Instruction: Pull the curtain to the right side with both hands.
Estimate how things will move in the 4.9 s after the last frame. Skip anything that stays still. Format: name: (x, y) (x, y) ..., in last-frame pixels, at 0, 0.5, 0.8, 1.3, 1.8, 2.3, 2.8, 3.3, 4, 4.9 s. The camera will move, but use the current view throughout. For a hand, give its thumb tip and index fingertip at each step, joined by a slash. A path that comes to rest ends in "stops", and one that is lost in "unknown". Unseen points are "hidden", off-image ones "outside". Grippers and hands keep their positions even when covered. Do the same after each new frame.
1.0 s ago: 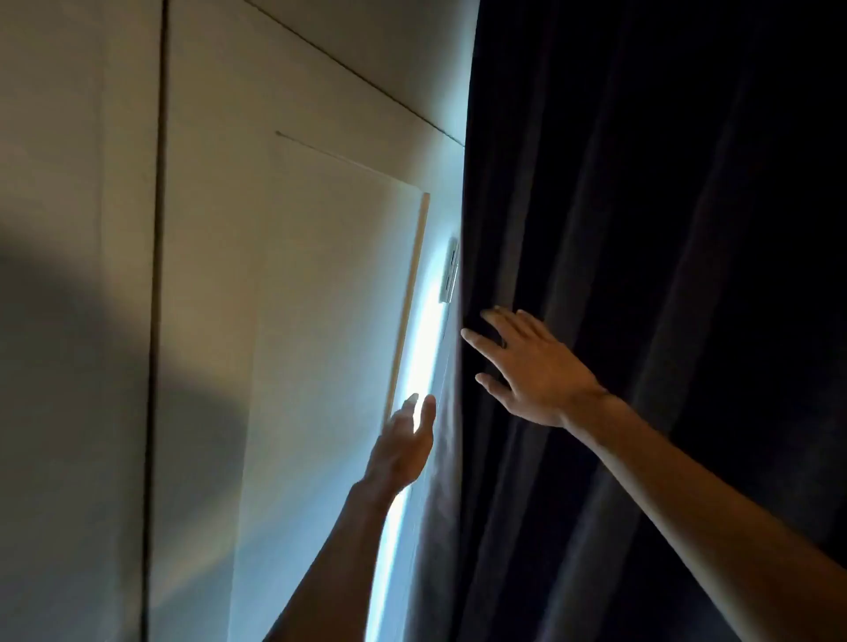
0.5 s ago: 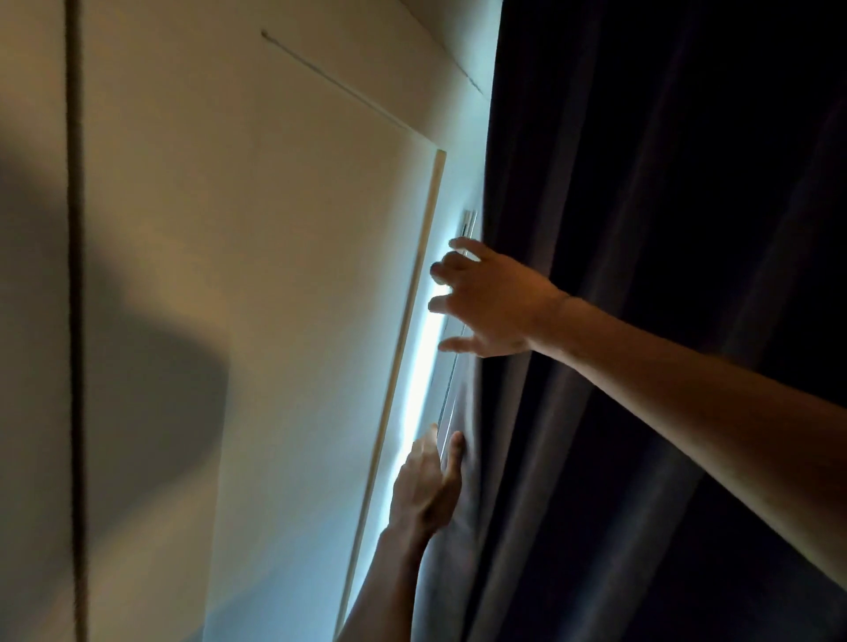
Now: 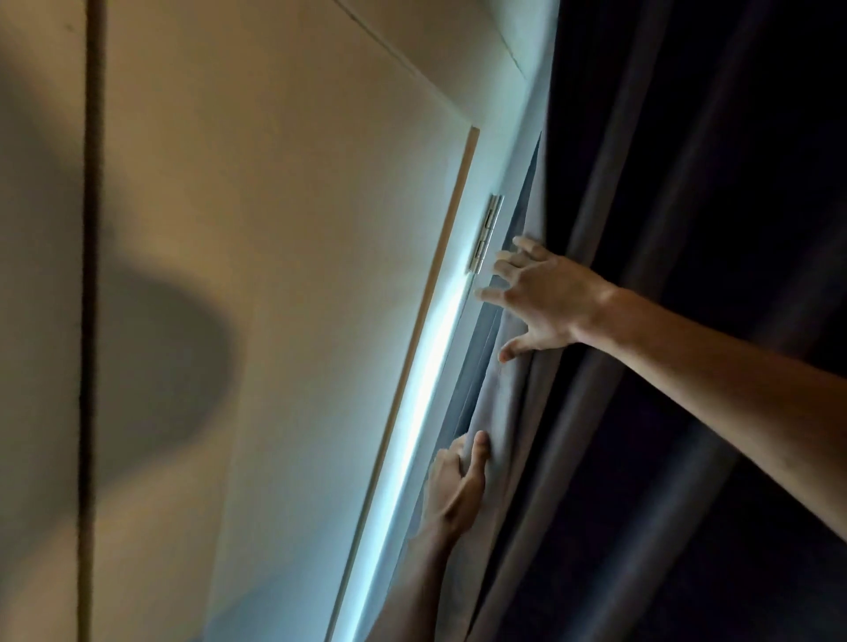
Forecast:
dark gray curtain: (668, 298) (696, 308) (677, 301) (792, 316) outside outside outside outside outside hidden
left hand: (484, 433)/(484, 466) (456, 461)/(463, 470) (435, 472)/(430, 447) (505, 496)/(496, 475) (612, 564)/(589, 547) outside/(717, 640) outside outside unknown
right hand: (495, 360)/(478, 290) (516, 353)/(505, 303) (502, 345)/(499, 298) (588, 367)/(596, 329) (728, 418)/(731, 363) outside outside outside unknown

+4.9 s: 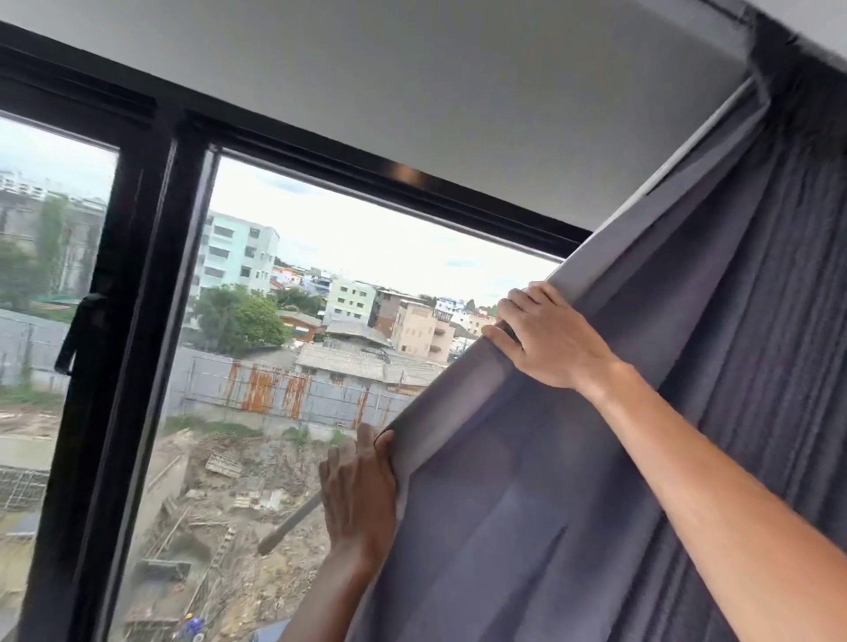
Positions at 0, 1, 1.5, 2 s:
dark gray curtain: (648, 371) (835, 414) (785, 448) (758, 459)
left hand: (384, 432)/(380, 448) (598, 466)/(583, 477) (570, 513)/(567, 511) (563, 529)/(563, 548)
right hand: (488, 325)/(510, 327) (666, 367)/(674, 365) (632, 414)/(641, 415) (619, 429)/(625, 429)

